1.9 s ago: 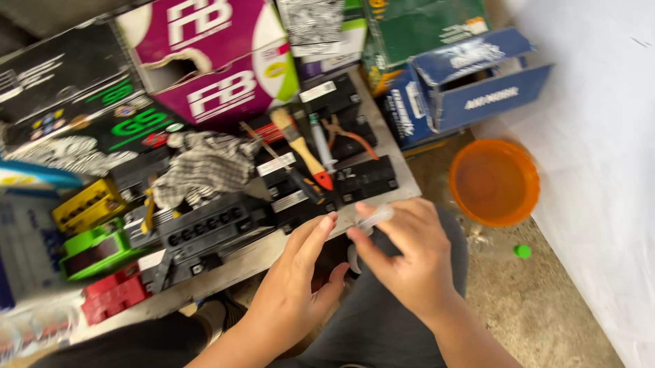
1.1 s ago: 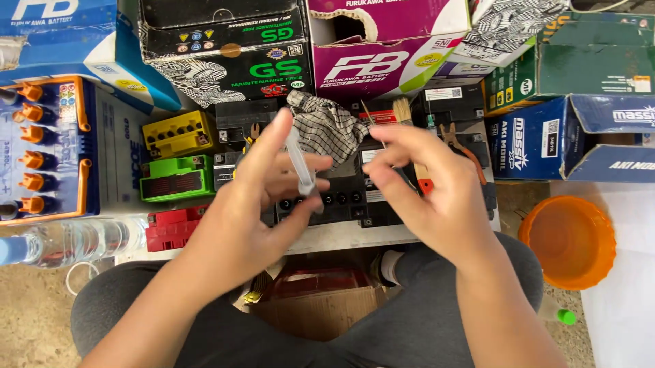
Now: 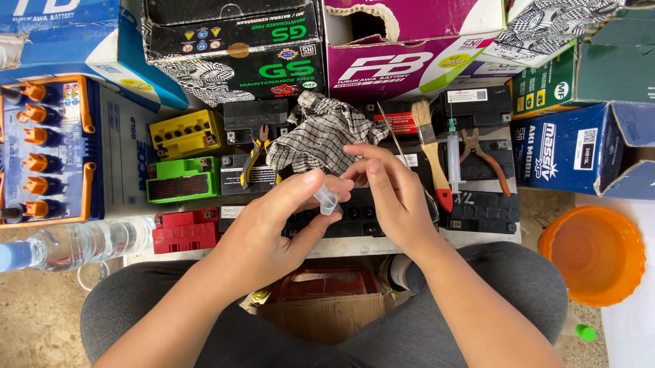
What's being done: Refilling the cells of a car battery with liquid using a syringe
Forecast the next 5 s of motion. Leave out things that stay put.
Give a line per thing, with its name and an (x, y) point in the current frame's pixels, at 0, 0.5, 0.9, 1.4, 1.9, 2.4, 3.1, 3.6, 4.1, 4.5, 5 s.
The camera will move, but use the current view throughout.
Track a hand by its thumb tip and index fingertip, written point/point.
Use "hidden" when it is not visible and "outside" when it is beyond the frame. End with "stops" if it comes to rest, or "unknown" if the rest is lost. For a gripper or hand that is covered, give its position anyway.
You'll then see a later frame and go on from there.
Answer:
clear plastic syringe: (325, 198) (333, 204) (332, 206) (337, 206) (337, 206) (340, 205) hidden hidden hidden hidden (339, 207)
left hand: (330, 218)/(321, 171) (333, 219)/(334, 185) (333, 221)/(333, 190) (330, 224)/(340, 205) (331, 225)/(340, 208) (336, 225)/(350, 210) (339, 225)/(353, 207) (339, 221)/(354, 206) (342, 223)/(356, 205) (344, 223)/(356, 205) (337, 223)/(353, 211)
right hand: (372, 164)/(345, 150) (373, 162)/(342, 155) (373, 163)/(341, 155) (374, 161)/(337, 158) stops

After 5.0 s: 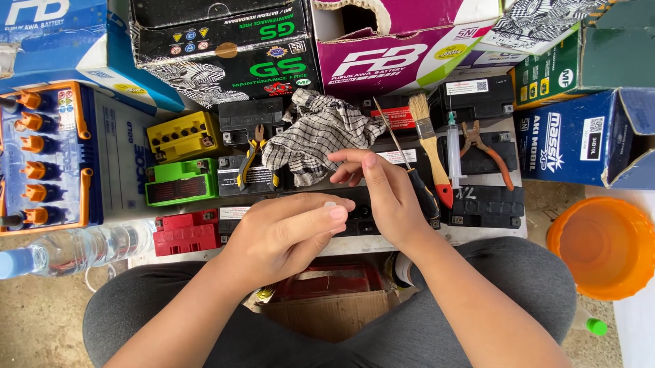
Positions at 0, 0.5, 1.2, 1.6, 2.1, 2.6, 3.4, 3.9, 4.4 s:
clear plastic syringe: (331, 206) (332, 208) (332, 207) (331, 223) (334, 212) (336, 213) (330, 219) stops
left hand: (330, 223)/(343, 211) (331, 224)/(342, 216) (331, 224)/(340, 214) (346, 235)/(346, 203) (332, 221)/(332, 155) (327, 210)/(323, 163) (325, 207)/(295, 184) (329, 209)/(306, 187) (330, 223)/(350, 202)

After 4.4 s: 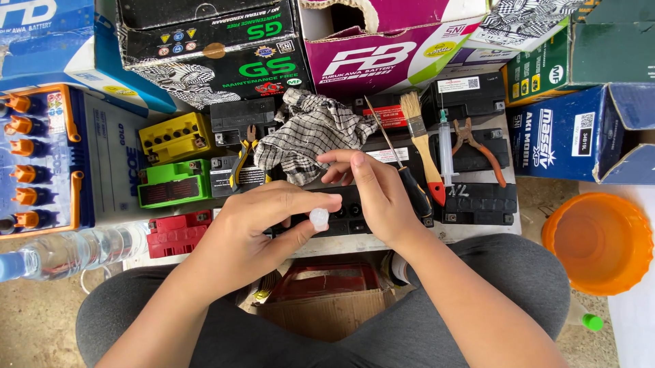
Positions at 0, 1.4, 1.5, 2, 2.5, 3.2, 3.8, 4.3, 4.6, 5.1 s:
clear plastic syringe: (319, 218) (342, 221) (375, 243) (642, 311) outside (605, 260) (604, 256) (603, 253) (598, 249) (605, 252)
black battery with six open cells: (329, 212) (314, 209) stops
left hand: (319, 224)/(338, 203) (334, 238)/(333, 227) (370, 258)/(377, 258) (631, 324)/(650, 323) (644, 311)/(647, 307) (595, 264)/(610, 246) (590, 255)/(602, 235) (595, 253)/(604, 232) (589, 252)/(599, 233) (589, 251)/(603, 237)
right hand: (356, 158)/(319, 162) (362, 225)/(358, 202) (382, 234)/(387, 218) (634, 296)/(651, 289) (622, 292)/(645, 294) (589, 262)/(606, 258) (573, 252)/(592, 249) (575, 250)/(590, 247) (576, 251)/(588, 248) (583, 251)/(593, 247)

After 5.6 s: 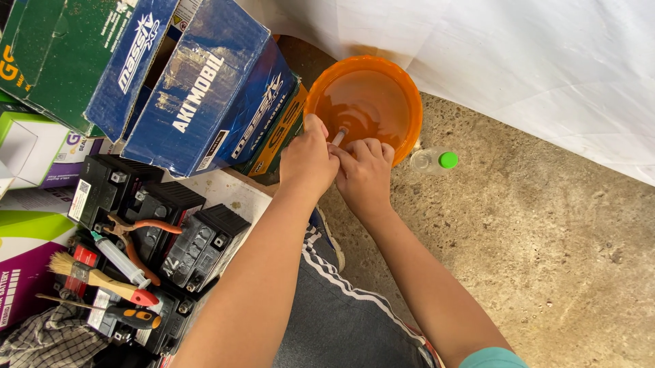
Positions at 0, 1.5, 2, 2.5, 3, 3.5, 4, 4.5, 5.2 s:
clear plastic syringe: (338, 139) (334, 166) (237, 264) outside outside outside outside outside outside
left hand: (331, 153)/(325, 137) (333, 195)/(306, 155) outside/(227, 324) outside outside outside outside outside outside
right hand: (335, 154)/(333, 150) (346, 162)/(339, 152) (230, 254)/(219, 249) outside outside outside outside outside outside

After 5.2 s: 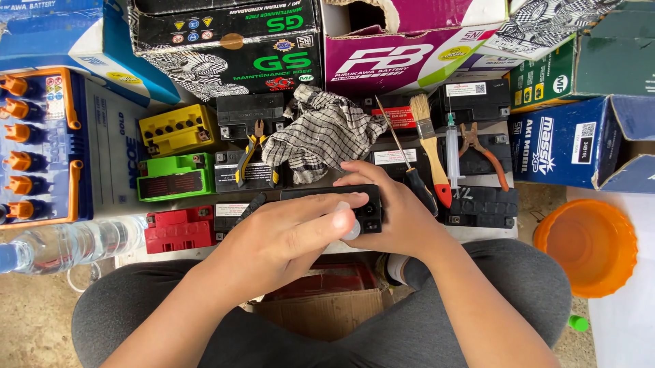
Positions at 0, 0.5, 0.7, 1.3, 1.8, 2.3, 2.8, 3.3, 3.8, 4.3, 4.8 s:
clear plastic syringe: (348, 225) (343, 208) (340, 206) (340, 210) (341, 210) (342, 208) (342, 208) (343, 210) (343, 206) stops
left hand: (333, 229)/(350, 215) (333, 228)/(348, 213) (335, 230)/(346, 214) (338, 230)/(350, 218) (334, 229)/(345, 220) (336, 229)/(350, 216) (336, 230)/(353, 215) (340, 226)/(365, 216) (344, 228)/(358, 214) (344, 225)/(355, 215) (347, 223)/(359, 210)

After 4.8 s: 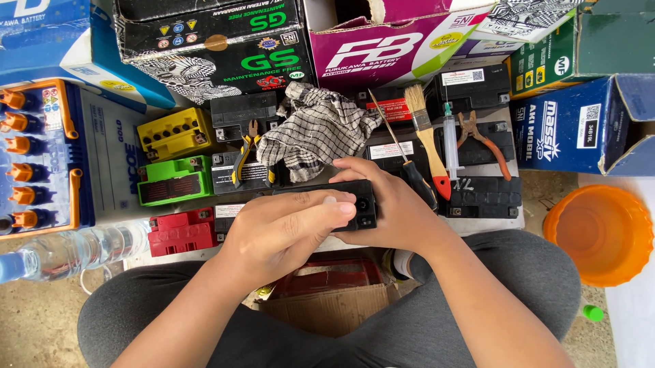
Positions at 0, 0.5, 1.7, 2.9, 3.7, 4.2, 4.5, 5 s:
clear plastic syringe: (330, 201) (329, 216) hidden (326, 215) (297, 195) (283, 181) stops
black battery with six open cells: (325, 206) (326, 208) (326, 207) (323, 209) (324, 210) (324, 227) stops
left hand: (336, 221)/(345, 207) (338, 245)/(350, 194) (326, 208)/(319, 166) (326, 225)/(351, 202) (311, 207)/(295, 187) (294, 192)/(275, 171) (297, 192)/(278, 173) (299, 192)/(282, 175)
right hand: (337, 237)/(334, 162) (333, 240)/(333, 162) (337, 237)/(335, 161) (335, 237)/(333, 162) (334, 238)/(336, 182) (334, 251)/(333, 198) (332, 248)/(334, 201) (332, 247)/(332, 195)

